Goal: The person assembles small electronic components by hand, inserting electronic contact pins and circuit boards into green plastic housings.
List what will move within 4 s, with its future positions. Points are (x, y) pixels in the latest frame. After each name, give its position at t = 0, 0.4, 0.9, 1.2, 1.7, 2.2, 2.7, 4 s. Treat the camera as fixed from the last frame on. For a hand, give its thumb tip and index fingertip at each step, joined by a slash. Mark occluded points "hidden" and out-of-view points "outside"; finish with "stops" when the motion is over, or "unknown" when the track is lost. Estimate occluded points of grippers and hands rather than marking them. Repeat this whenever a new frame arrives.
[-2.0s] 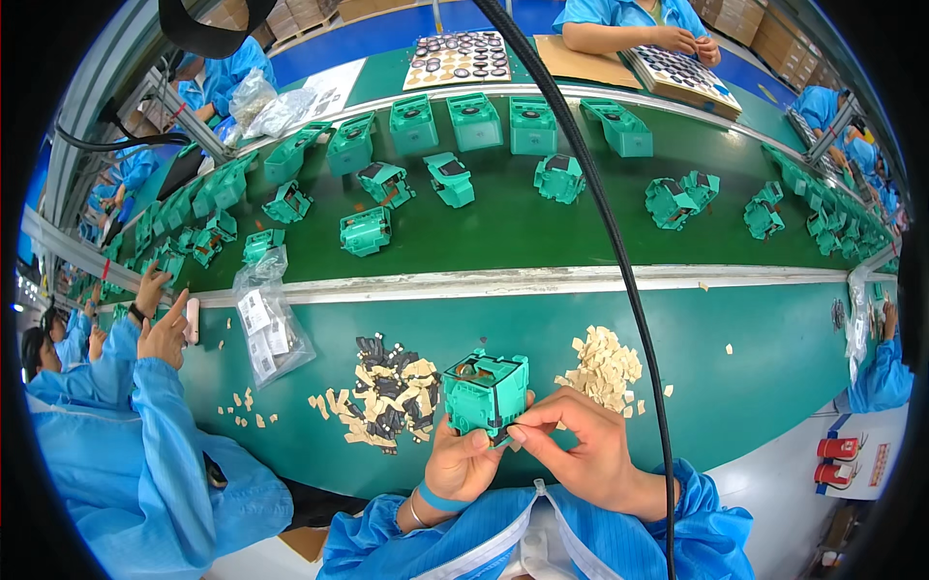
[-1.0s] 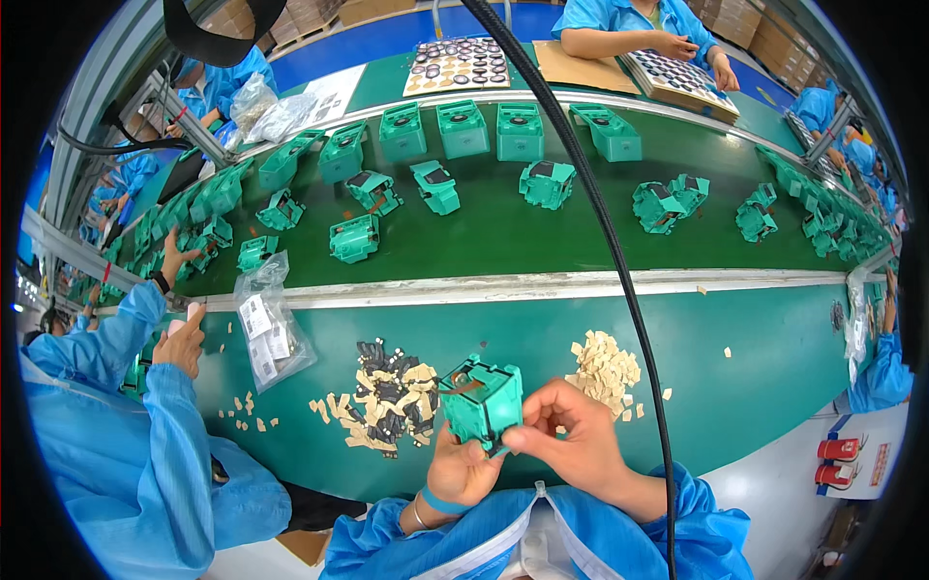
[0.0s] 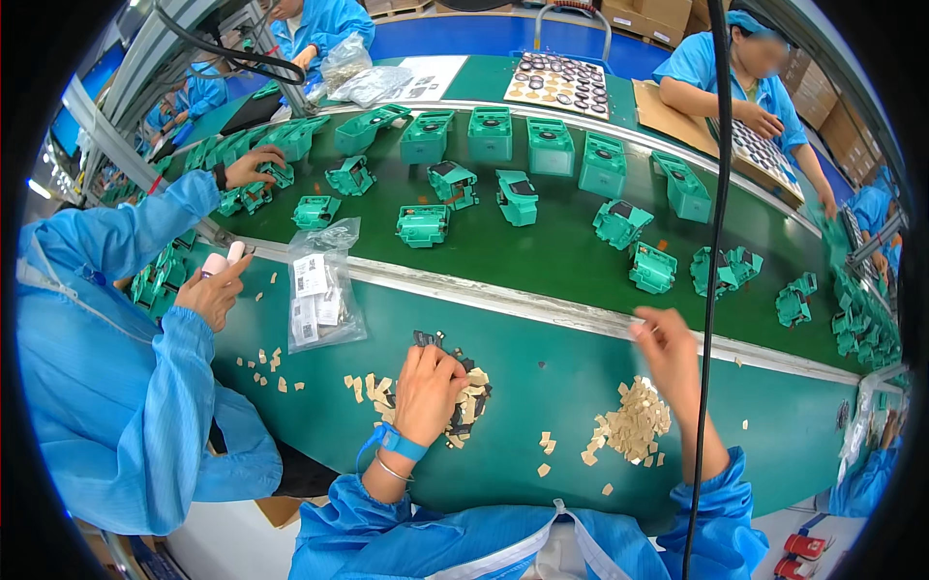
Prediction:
green plastic housing: (620, 222) (620, 222) (620, 222) (620, 222) (620, 222) (620, 222) (620, 222) (595, 340)
small black flexible circuit strip: hidden (502, 405) (513, 421) (542, 436) (551, 427) (573, 450) (590, 451) (574, 207)
left hand: (463, 379)/(458, 374) (491, 407)/(498, 397) (494, 421)/(509, 408) (533, 441)/(537, 436) (540, 434)/(547, 430) (564, 454)/(569, 447) (579, 457)/(583, 445) (548, 413)/(514, 349)
right hand: (632, 327)/(640, 312) (516, 411)/(515, 395) (523, 422)/(521, 422) (549, 438)/(550, 424) (596, 457)/(594, 438) (592, 467)/(597, 447) (611, 456)/(608, 448) (606, 323)/(592, 225)

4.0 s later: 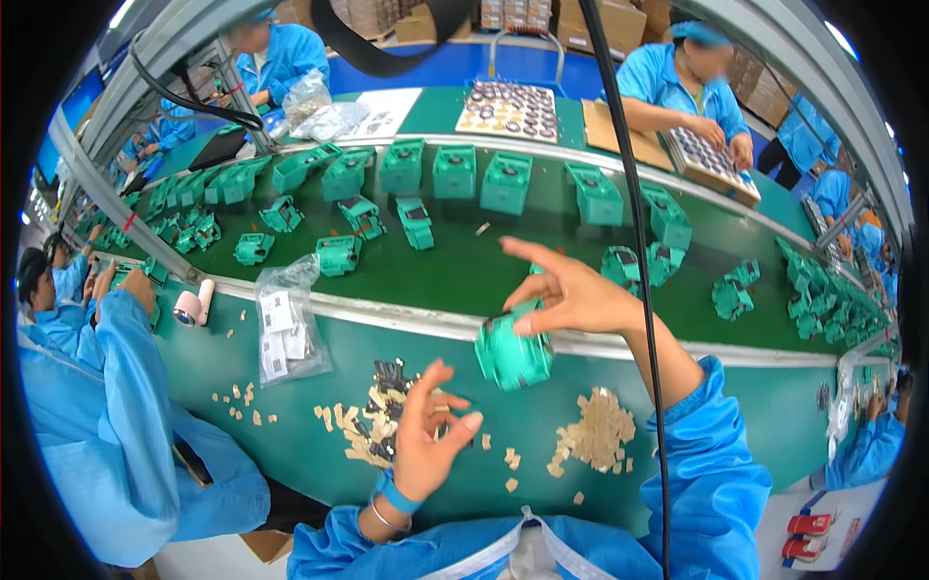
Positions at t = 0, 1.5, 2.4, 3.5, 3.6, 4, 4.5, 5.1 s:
green plastic housing: (512, 349) (507, 424) (517, 430) (539, 439) (537, 438) (535, 435) (451, 269) (445, 255)
small black flexible circuit strip: (483, 229) (565, 449) (563, 459) (531, 471) (529, 470) (536, 463) hidden hidden
left hand: (476, 420)/(441, 363) (526, 466)/(453, 390) (518, 474)/(494, 412) (497, 481)/(513, 436) (494, 482)/(512, 438) (507, 474)/(513, 427) (403, 414)/(396, 411) (423, 406)/(413, 404)
right hand: (520, 332)/(506, 244) (555, 459)/(574, 448) (575, 462)/(569, 443) (585, 442)/(615, 417) (584, 445)/(598, 430) (548, 471)/(549, 443) (461, 278)/(466, 290) (492, 397)/(489, 383)

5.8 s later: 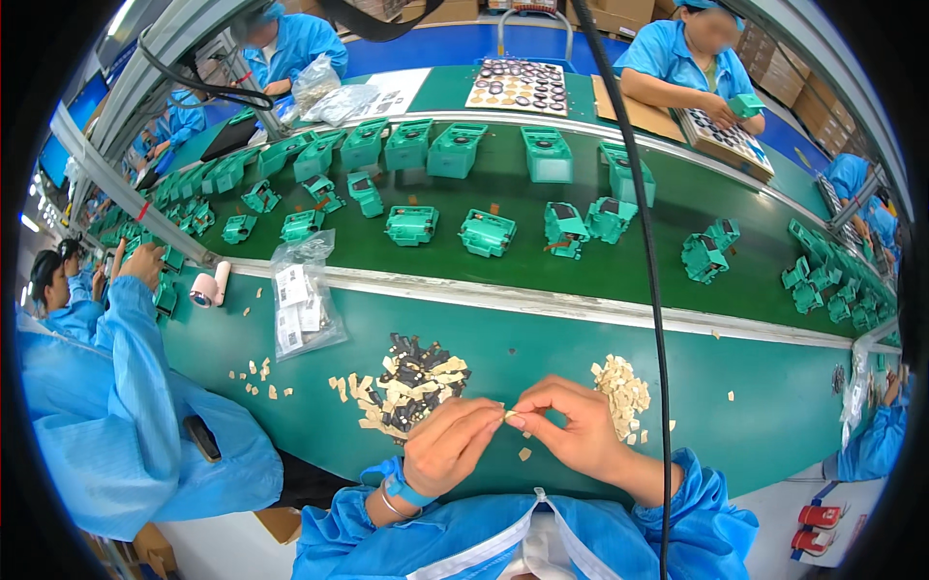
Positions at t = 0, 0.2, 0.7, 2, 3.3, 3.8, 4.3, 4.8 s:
green plastic housing: (565, 228) (565, 228) (565, 228) (565, 228) (565, 386) (591, 406) (562, 388) (571, 396)
small black flexible circuit strip: (507, 415) (535, 423) (562, 431) (578, 429) (652, 367) (651, 328) (650, 372) (646, 416)
left hand: (492, 419)/(493, 409) (522, 425)/(526, 416) (546, 436)/(556, 426) (567, 417)/(574, 423) (577, 436)/(532, 344) (604, 470)/(543, 352) (587, 431)/(576, 382) (599, 436)/(568, 394)
right hand: (511, 421)/(515, 408) (542, 418)/(546, 405) (566, 436)/(567, 420) (600, 428)/(594, 422) (643, 385)/(645, 352) (638, 408)/(650, 328) (680, 400)/(691, 373) (637, 426)/(647, 410)

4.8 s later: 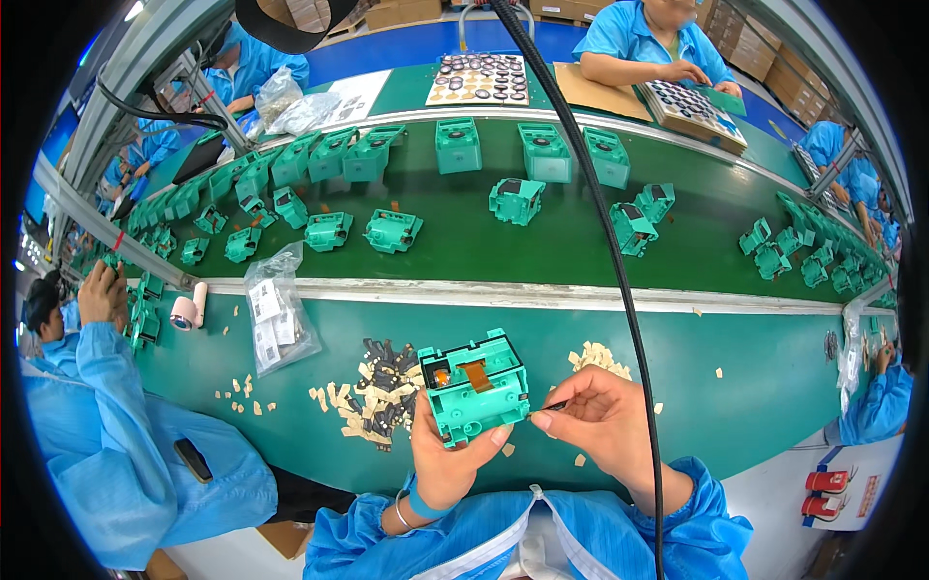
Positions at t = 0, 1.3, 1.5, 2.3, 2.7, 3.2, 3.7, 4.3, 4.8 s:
green plastic housing: (473, 387) (491, 388) (494, 388) (524, 394) (534, 398) (528, 396) (571, 216) (568, 230) (568, 230)
small black flexible circuit strip: (550, 407) (535, 413) (542, 419) (544, 429) (551, 437) (543, 423) hidden hidden hidden
left hand: (501, 428)/(465, 385) (509, 433)/(482, 377) (507, 429)/(492, 376) (505, 439)/(516, 392) (512, 446)/(521, 388) (525, 439)/(522, 381) (419, 382)/(413, 372) (433, 377)/(427, 375) (437, 393)/(437, 391)
right hand: (539, 418)/(552, 401) (566, 433)/(564, 393) (562, 430)/(582, 379) (558, 427)/(569, 416) (569, 426)/(583, 412) (562, 403)/(558, 386) (579, 227)/(576, 241) (526, 374)/(519, 352) (487, 402)/(475, 382)

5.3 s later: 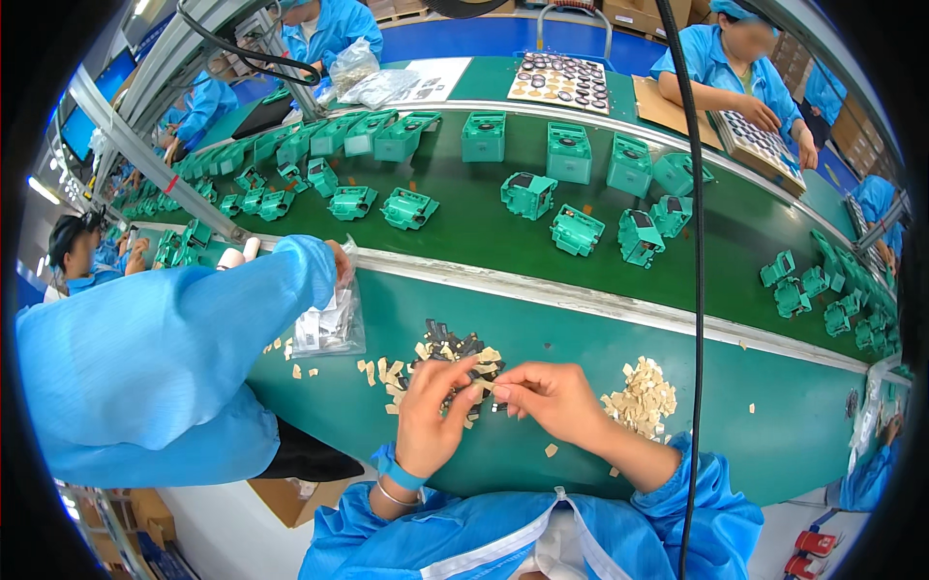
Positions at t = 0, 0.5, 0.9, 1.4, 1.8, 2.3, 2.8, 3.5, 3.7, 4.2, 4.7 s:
green plastic housing: (640, 236) (640, 236) (640, 236) (640, 236) (640, 236) (640, 236) (640, 236) (667, 307) (681, 339) (658, 409) (649, 406)
small black flexible circuit strip: (486, 386) (553, 420) (580, 427) (604, 420) (610, 427) (613, 438) (657, 359) (698, 253) (714, 285) (664, 338) (716, 331)
left hand: (472, 389)/(473, 359) (542, 424)/(548, 413) (574, 432)/(575, 425) (586, 425)/(596, 408) (601, 432)/(602, 430) (605, 431)/(602, 441) (624, 447)/(617, 442) (554, 452)/(545, 400) (575, 465)/(557, 404) (639, 465)/(660, 385) (652, 460)/(621, 379)
right hand: (501, 390)/(495, 376) (558, 416)/(559, 399) (593, 435)/(593, 427) (636, 436)/(638, 414) (626, 433)/(622, 430) (634, 438)/(628, 435) (655, 287)/(696, 235) (658, 322)/(702, 261) (673, 355)/(717, 292) (672, 405)/(668, 342) (659, 445)/(713, 338)

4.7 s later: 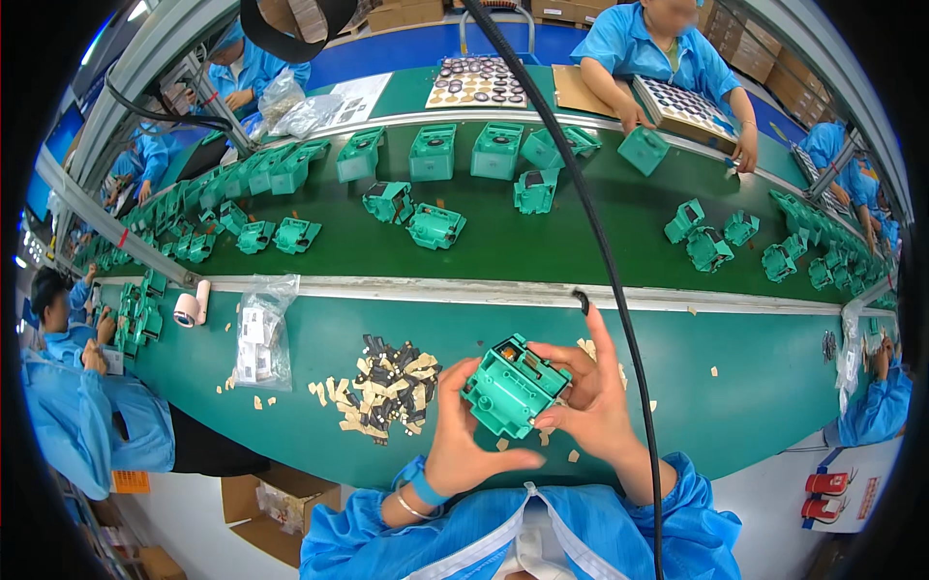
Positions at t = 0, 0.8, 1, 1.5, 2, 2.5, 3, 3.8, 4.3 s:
green plastic housing: (514, 387) (500, 391) (504, 391) (516, 393) (527, 396) (530, 400) (531, 402) (550, 401) (559, 401)
small black flexible circuit strip: (581, 300) (559, 415) (571, 410) (577, 409) (585, 409) (583, 404) (578, 423) (579, 433) (592, 432)
left hand: (531, 442)/(482, 363) (515, 418)/(482, 365) (515, 418)/(483, 364) (529, 422)/(497, 370) (541, 424)/(510, 371) (544, 431)/(512, 374) (533, 430)/(490, 358) (528, 406)/(527, 357) (536, 413)/(533, 357)
right hand: (530, 426)/(585, 309) (569, 431)/(571, 408) (568, 418)/(575, 404) (570, 420)/(580, 406) (577, 420)/(588, 408) (581, 433)/(586, 392) (585, 419)/(594, 408) (590, 429)/(602, 419) (603, 427)/(618, 416)

